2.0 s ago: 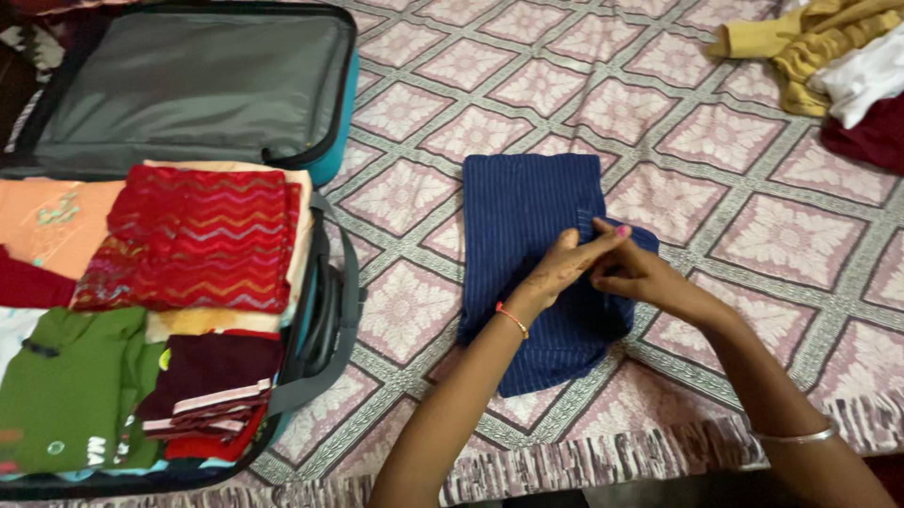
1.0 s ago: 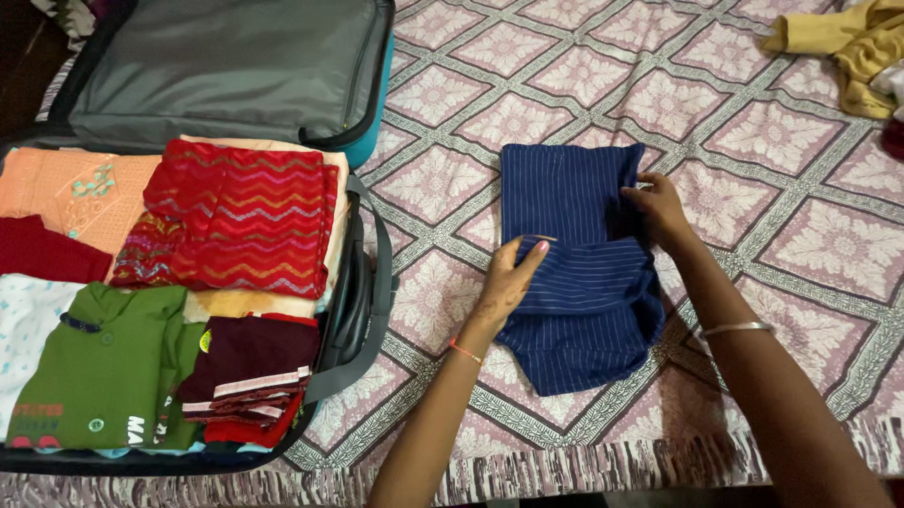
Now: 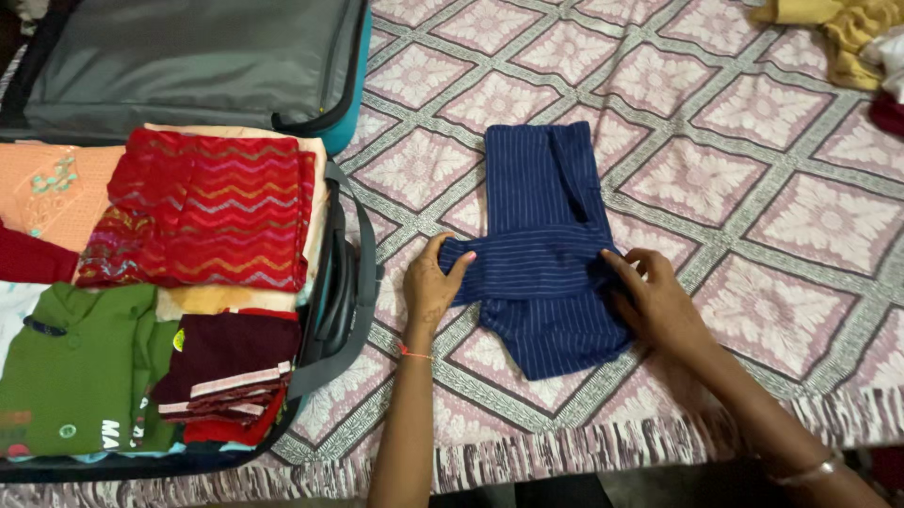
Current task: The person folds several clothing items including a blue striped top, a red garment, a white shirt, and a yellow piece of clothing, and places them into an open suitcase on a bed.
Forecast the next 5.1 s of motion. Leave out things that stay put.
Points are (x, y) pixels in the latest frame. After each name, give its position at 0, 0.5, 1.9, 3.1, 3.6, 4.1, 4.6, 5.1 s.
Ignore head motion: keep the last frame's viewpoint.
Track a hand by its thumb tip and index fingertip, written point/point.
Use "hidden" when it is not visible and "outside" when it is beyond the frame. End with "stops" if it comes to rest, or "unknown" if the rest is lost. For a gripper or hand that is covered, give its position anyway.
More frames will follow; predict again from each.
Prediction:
blue pinstriped top: (547, 254) (545, 253) (546, 273) (566, 287) (559, 288) (577, 244) (562, 308) (555, 294)
left hand: (473, 256)/(453, 239) (450, 240)/(442, 218) (512, 179)/(466, 153) (495, 288)/(527, 273) (539, 285)/(470, 255) (540, 262)/(502, 200) (468, 299)/(467, 280) (503, 277)/(458, 245)
right hand: (616, 295)/(602, 252) (629, 281)/(619, 264) (569, 180)/(597, 147) (633, 288)/(601, 267) (583, 294)/(628, 244) (633, 238)/(649, 189) (675, 303)/(660, 290) (586, 265)/(610, 223)

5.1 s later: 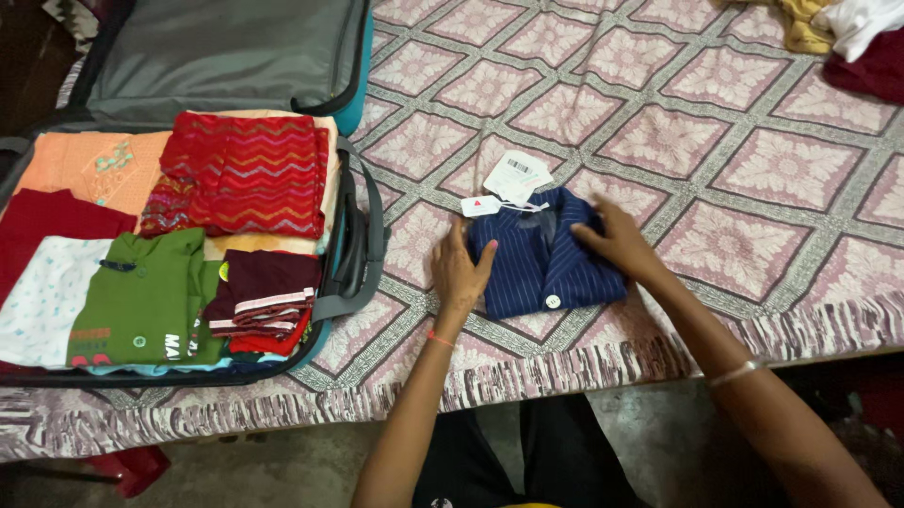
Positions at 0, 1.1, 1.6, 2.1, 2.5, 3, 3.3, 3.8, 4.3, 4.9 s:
blue pinstriped top: (545, 257) (540, 216) (521, 205) (528, 234) (516, 246) (511, 286) (496, 280) (435, 293) (297, 246) (295, 146)
left hand: (497, 242)/(457, 217) (474, 254)/(468, 225) (456, 235)/(451, 210) (464, 235)/(472, 232) (466, 236)/(483, 236) (399, 266)/(448, 259) (371, 294)/(427, 266) (320, 273)/(358, 254) (171, 211)/(224, 198) (238, 112)/(224, 106)
right hand: (572, 230)/(594, 194) (602, 228)/(587, 214) (587, 212)/(570, 204) (587, 214)/(566, 208) (566, 224)/(553, 224) (604, 241)/(555, 235) (609, 240)/(550, 226) (523, 233)/(469, 230) (373, 180)/(330, 180) (328, 130)/(321, 136)

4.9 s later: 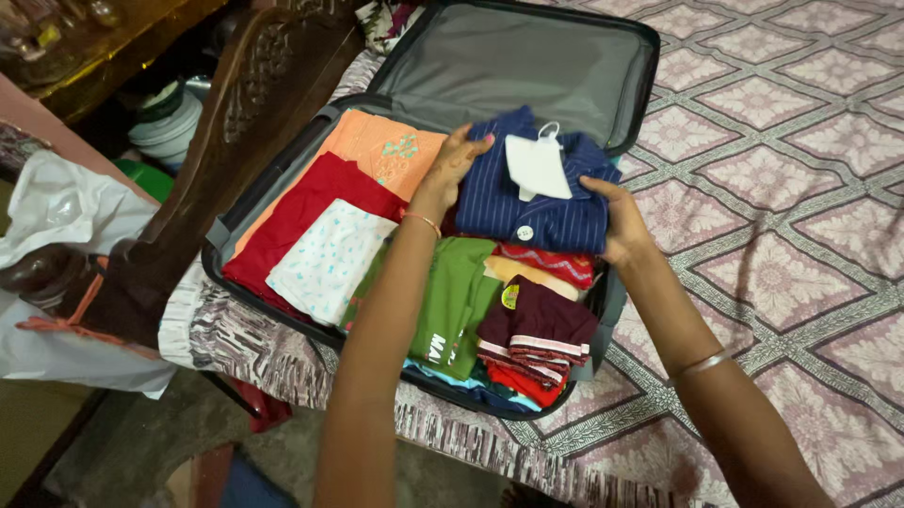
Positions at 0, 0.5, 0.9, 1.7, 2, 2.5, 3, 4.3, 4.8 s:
blue pinstriped top: (534, 183) (537, 196) (533, 208) (537, 198) (533, 205) (530, 209) (511, 204) (504, 229) (504, 229)
left hand: (494, 139)/(473, 128) (538, 187)/(515, 137) (521, 225)/(511, 176) (527, 203)/(521, 155) (545, 224)/(532, 182) (570, 237)/(531, 185) (597, 219)/(560, 177) outside outside
right hand: (584, 181)/(566, 183) (575, 171)/(567, 152) (553, 226)/(562, 190) (551, 204)/(556, 168) (548, 225)/(554, 186) (537, 230)/(553, 189) (571, 226)/(563, 189) outside outside

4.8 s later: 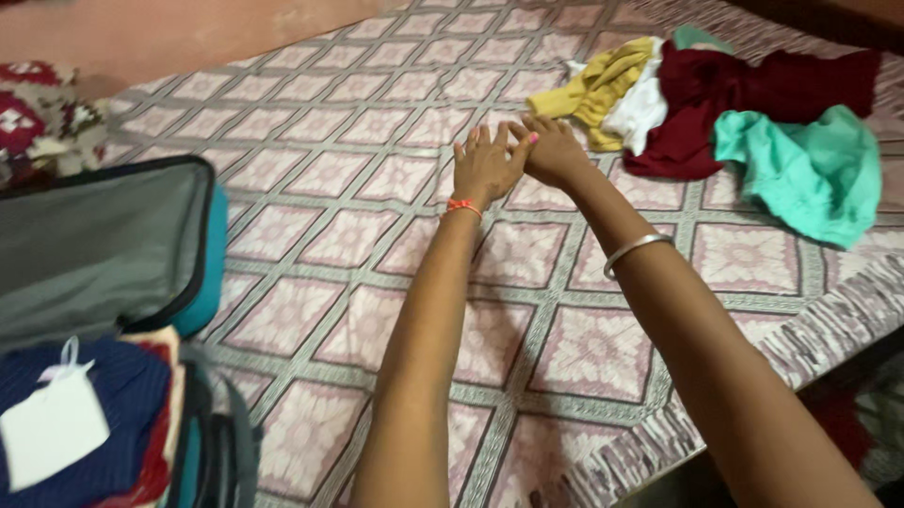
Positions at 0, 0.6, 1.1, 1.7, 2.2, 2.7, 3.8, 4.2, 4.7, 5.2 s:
dark red trousers: (720, 92) (720, 92) (704, 87) (690, 126) (607, 192) (600, 202) (471, 291) (441, 318) (425, 350) (421, 317)
left hand: (535, 141)/(500, 122) (633, 188)/(612, 169) (633, 191)/(604, 164) (515, 253)/(487, 234) (473, 309)/(460, 279) (436, 371)/(447, 363) (413, 304)/(392, 278) (398, 297)/(371, 275) (393, 355)/(394, 314) (298, 310)/(284, 324)
right hand: (509, 149)/(513, 121) (611, 201)/(625, 161) (634, 191)/(639, 178) (516, 256)/(522, 250) (421, 350)/(418, 355) (582, 236)/(623, 215) (538, 242)/(584, 208) (448, 260)/(447, 236) (495, 328)/(432, 289) (517, 241)/(503, 214)

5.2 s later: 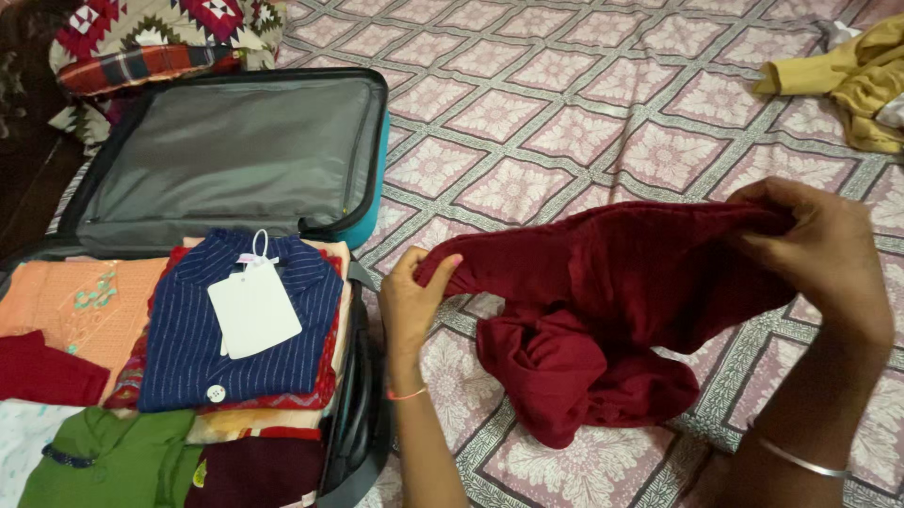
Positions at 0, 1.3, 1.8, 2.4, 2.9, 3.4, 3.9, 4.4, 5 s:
dark red trousers: (600, 303) (578, 304) (564, 260) (787, 246) hidden hidden outside (531, 126) (546, 193)
left hand: (462, 257)/(440, 266) (568, 252)/(566, 228) (586, 287)/(567, 252) (770, 156)/(670, 15) unknown
right hand: (742, 249)/(730, 212) (590, 246)/(569, 201) (620, 291)/(611, 256) outside/(876, 110) unknown

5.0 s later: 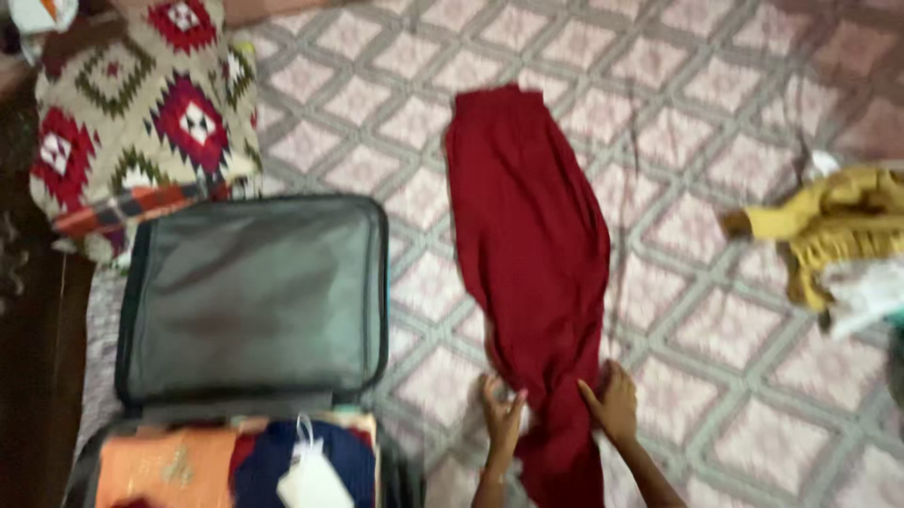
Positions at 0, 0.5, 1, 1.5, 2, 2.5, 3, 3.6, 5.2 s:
dark red trousers: (537, 275) (525, 271) (532, 273) (531, 267) (530, 272) (536, 272) (519, 268) (539, 271) (553, 198)
left hand: (523, 385)/(489, 367) (559, 448)/(552, 443) (479, 296)/(471, 286) (454, 281)/(453, 276) (472, 287)/(484, 285) (507, 288)/(483, 283) (484, 296)/(478, 283) (484, 276)/(496, 274) (449, 103)/(447, 97)
right hand: (576, 380)/(612, 353) (614, 414)/(602, 405) (578, 292)/(599, 303) (596, 266)/(617, 257) (598, 266)/(597, 260) (620, 267)/(616, 266) (590, 268)/(589, 269) (600, 246)/(584, 249) (686, 71)/(675, 71)

